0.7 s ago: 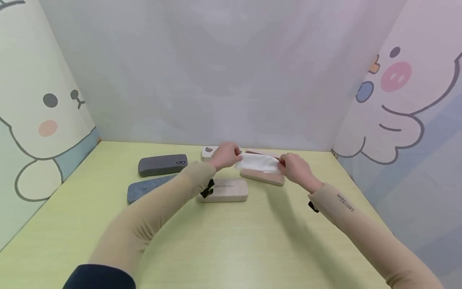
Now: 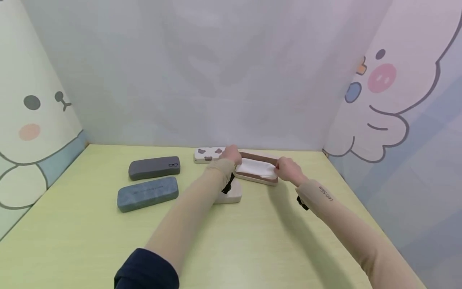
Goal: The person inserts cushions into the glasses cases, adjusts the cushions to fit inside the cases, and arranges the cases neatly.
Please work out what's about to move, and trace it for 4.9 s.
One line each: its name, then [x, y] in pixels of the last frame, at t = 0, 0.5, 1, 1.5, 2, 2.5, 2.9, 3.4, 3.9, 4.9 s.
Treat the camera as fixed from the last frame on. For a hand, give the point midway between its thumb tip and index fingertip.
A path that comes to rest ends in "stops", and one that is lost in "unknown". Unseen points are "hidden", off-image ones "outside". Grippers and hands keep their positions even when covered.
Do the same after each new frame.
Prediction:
left hand: [238, 159] [238, 158] [238, 161] [240, 161] [241, 150] [242, 150] [243, 153] [244, 155] [244, 159] [241, 163]
right hand: [280, 174] [278, 177] [278, 176] [279, 176] [279, 169] [280, 160] [279, 161] [279, 163] [276, 168] [275, 177]

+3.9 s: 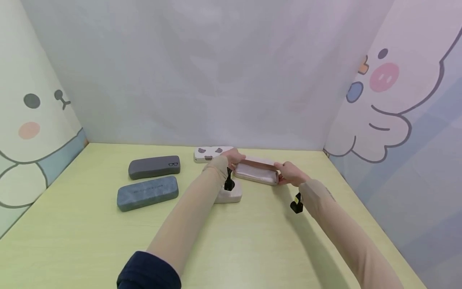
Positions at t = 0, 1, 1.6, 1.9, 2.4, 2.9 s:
left hand: [244, 159] [242, 162] [239, 166] stops
right hand: [277, 168] [275, 177] [278, 177] [278, 179] stops

